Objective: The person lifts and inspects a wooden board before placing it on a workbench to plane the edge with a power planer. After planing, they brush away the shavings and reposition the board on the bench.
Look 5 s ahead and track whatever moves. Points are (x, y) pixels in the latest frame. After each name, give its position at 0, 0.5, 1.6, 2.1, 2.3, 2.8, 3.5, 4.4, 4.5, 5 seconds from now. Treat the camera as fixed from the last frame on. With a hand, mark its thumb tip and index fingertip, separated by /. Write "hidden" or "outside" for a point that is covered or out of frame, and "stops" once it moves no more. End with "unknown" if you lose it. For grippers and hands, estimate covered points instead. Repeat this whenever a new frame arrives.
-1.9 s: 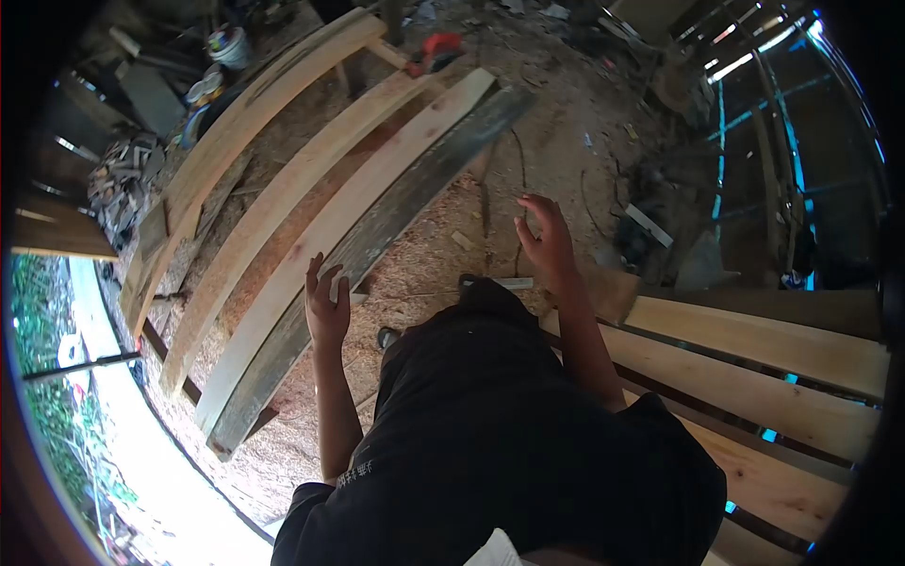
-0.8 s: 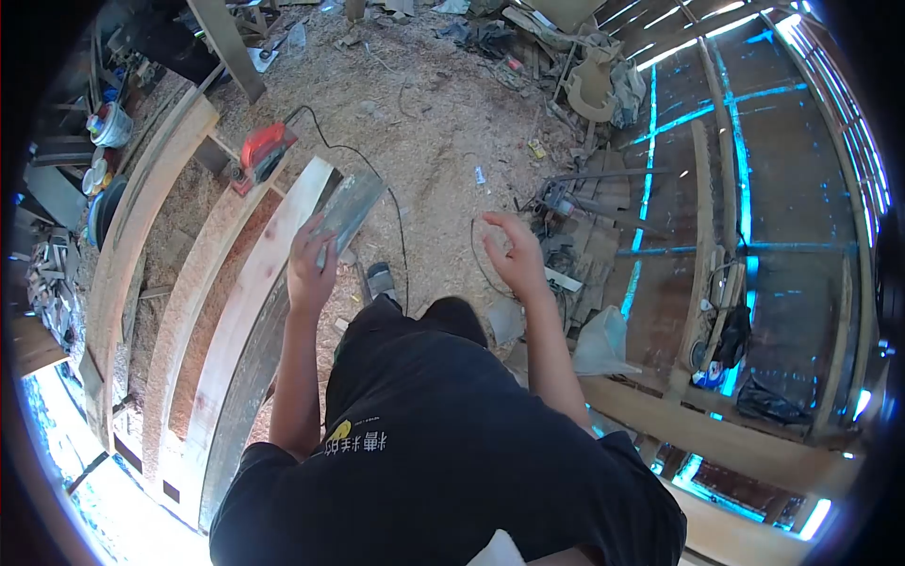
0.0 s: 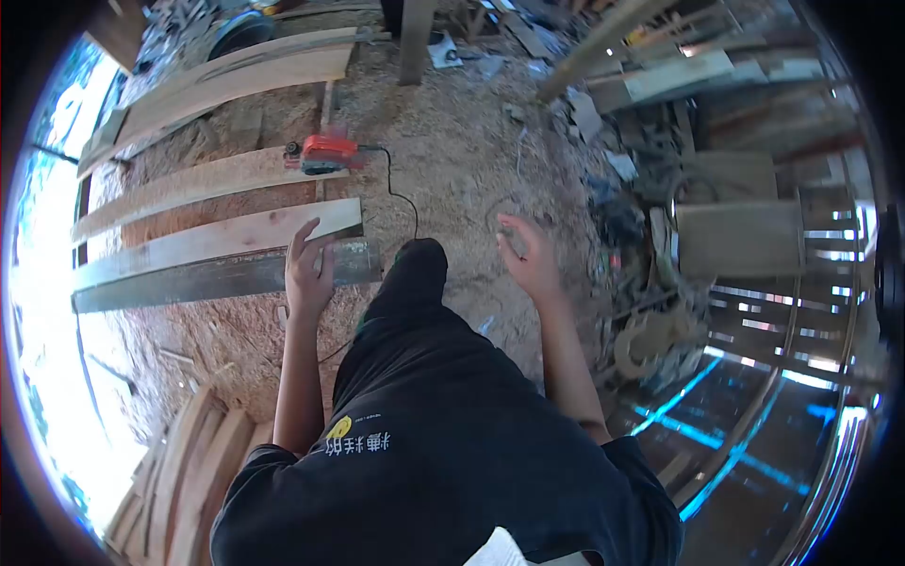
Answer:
long thin grey stick: (226, 71) (226, 71) (226, 71) (247, 83) (256, 77) (234, 81) (169, 115) (172, 101) (173, 99) (162, 101)
dark square wooden panel: (103, 137) (103, 137) (103, 137) (103, 137) (103, 137) (103, 137) (121, 77) stops
left hand: (327, 245)/(329, 239) (343, 123)/(342, 116) (301, 64)/(297, 65) (317, 53)/(312, 54) (335, 47)/(331, 48) (300, 53)/(296, 54) (244, 76)/(241, 77) (244, 85)/(241, 85) stops
right hand: (501, 237)/(503, 218) (472, 87)/(467, 72) (308, 42)/(302, 36) (296, 38)/(292, 31) (324, 38)/(319, 30) (291, 40)/(287, 36) (208, 72)/(206, 69) (210, 69)/(208, 66) (211, 68)/(209, 66) (195, 75)/(193, 72)

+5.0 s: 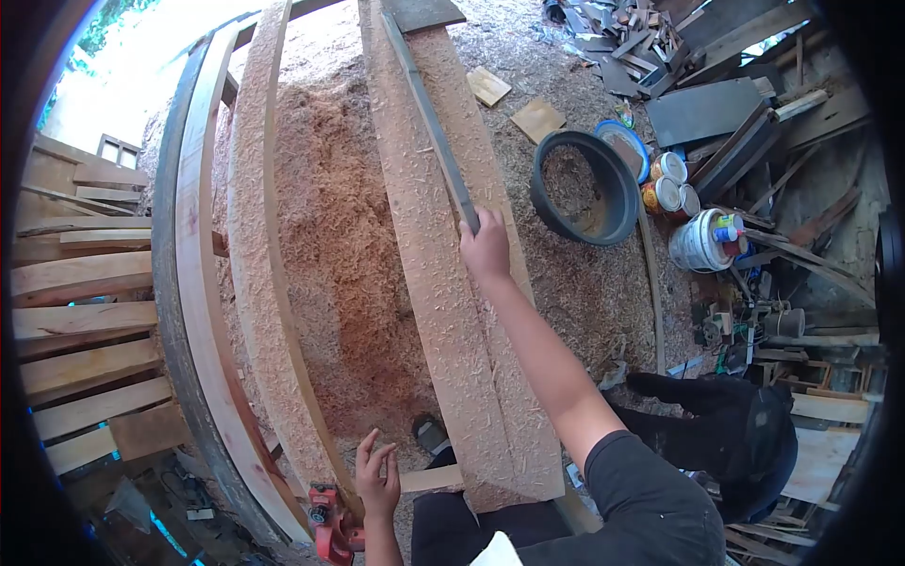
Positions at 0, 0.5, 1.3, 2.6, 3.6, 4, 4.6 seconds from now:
long thin grey stick: (431, 120) (428, 117) (434, 119) (479, 220) stops
long wooden board with a dark-stained end: (412, 184) (412, 184) (412, 184) (412, 184) (428, 250) (394, 249) (405, 307)
left hand: (393, 455)/(393, 448) (387, 456)/(387, 449) (392, 461)/(391, 453) (460, 453)/(449, 433) (456, 451)/(445, 431) (414, 456)/(403, 436) (424, 513)/(416, 501)
right hand: (465, 224)/(474, 209) (454, 211)/(464, 201) (458, 212)/(469, 201) (495, 437)/(503, 417) (491, 448)/(493, 434) (452, 458)/(452, 443) (458, 491)/(465, 473)

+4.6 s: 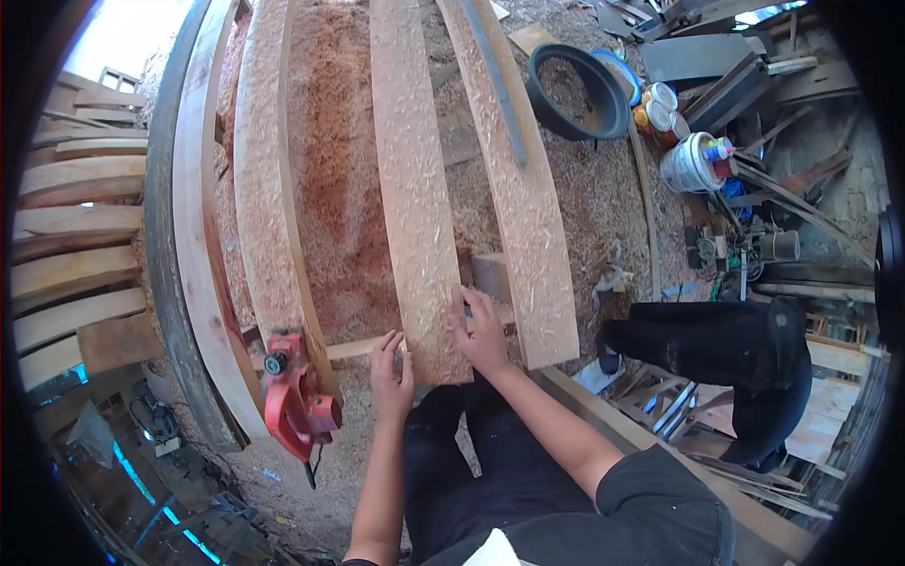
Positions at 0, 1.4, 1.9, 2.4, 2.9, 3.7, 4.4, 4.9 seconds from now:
long wooden board with a dark-stained end: (406, 113) (396, 137) (391, 84) stops
left hand: (409, 356)/(400, 336) (396, 398)/(387, 384) (392, 479)/(385, 465) (344, 560)/(336, 548) outside outside (85, 452)/(85, 445) (32, 274)/(34, 269)
right hand: (453, 319)/(463, 288) (433, 348)/(443, 315) (464, 399)/(465, 371) (506, 455)/(505, 434) (353, 562)/(347, 544) (186, 515)/(175, 498) (78, 410)/(71, 391) (43, 275)/(44, 259)

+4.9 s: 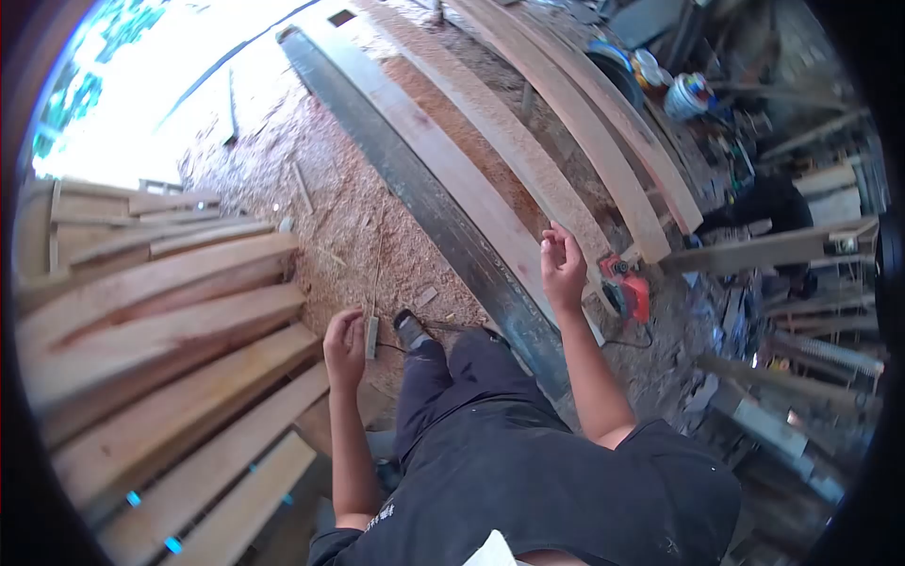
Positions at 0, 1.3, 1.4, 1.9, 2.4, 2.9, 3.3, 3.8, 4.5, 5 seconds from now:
long wooden board with a dark-stained end: (573, 110) (573, 110) (554, 93) (547, 97) (546, 103) (539, 110) (538, 109) (529, 95) (553, 88) (553, 88)
left hand: (358, 323)/(359, 315) (533, 84)/(550, 69) (534, 82)/(552, 69) (537, 78)/(556, 68) (538, 79)/(558, 67) (532, 81)/(553, 67) (513, 77)/(528, 62) (485, 41)/(497, 26) (461, 37)/(467, 35) (270, 38)/(272, 34)
right hand: (548, 242)/(553, 224) (547, 102)/(572, 93) (548, 98)/(570, 89) (548, 92)/(575, 82) (548, 96)/(572, 82) (542, 100)/(567, 85) (540, 99)/(566, 87) (511, 63)/(525, 51) (456, 46)/(473, 44) (289, 54)/(302, 47)

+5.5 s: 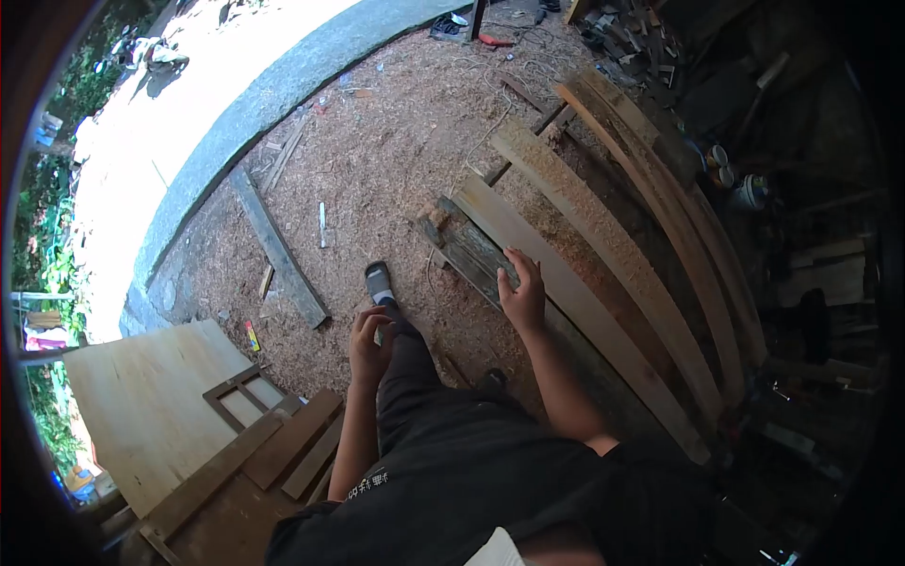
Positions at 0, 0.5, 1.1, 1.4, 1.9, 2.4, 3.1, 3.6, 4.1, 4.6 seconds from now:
long wooden board with a dark-stained end: (679, 226) (679, 226) (679, 226) (679, 226) (648, 159) (659, 174) (641, 183) (644, 190) (648, 207) (640, 218)
left hand: (393, 323)/(388, 325) (378, 105)/(378, 100) (524, 52)/(528, 53) (563, 60)/(567, 61) (572, 75)/(573, 78) (573, 75)/(571, 80) (556, 89)/(552, 87) (549, 85)/(548, 86) (537, 91)/(537, 96) (525, 104)/(525, 112)
right hand: (502, 268)/(505, 249) (482, 138)/(496, 128) (550, 80)/(561, 83) (562, 83)/(571, 91) (563, 88)/(567, 99) (562, 91)/(562, 103) (547, 98)/(545, 112) (544, 98)/(541, 111) (530, 108)/(526, 120) (516, 123)/(514, 134)

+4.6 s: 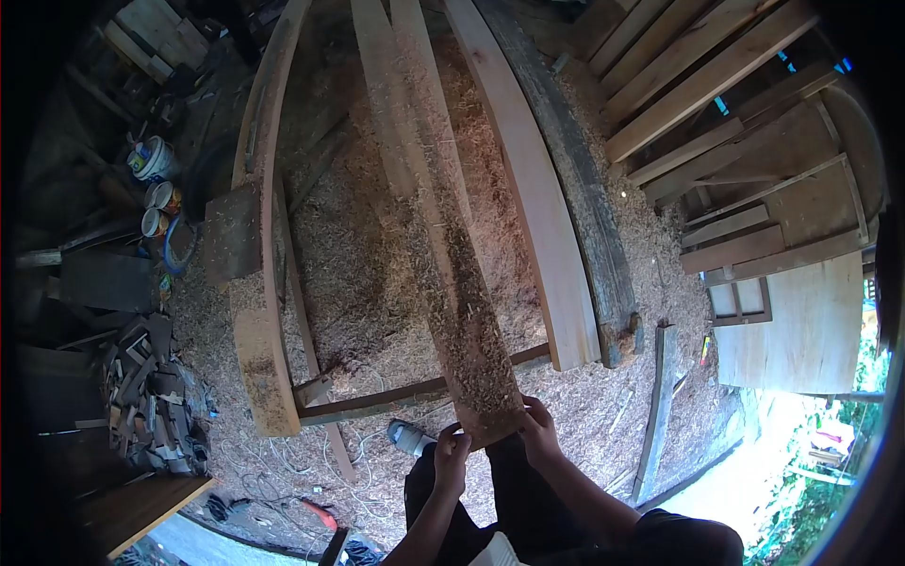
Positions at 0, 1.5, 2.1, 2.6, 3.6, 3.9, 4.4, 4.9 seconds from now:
long wooden board with a dark-stained end: (412, 177) (417, 178) (432, 185) (370, 149) stops
left hand: (465, 436)/(462, 425) (475, 426)/(467, 423) (492, 430)/(480, 410) (587, 504)/(581, 493) (770, 277)/(767, 272) (742, 176)/(738, 171) (697, 45)/(694, 39) outside
right hand: (515, 411)/(513, 397) (514, 408)/(518, 389) (528, 415)/(528, 392) (648, 487)/(660, 472) (789, 262)/(788, 249) (770, 169)/(767, 156) (718, 50)/(713, 44) outside

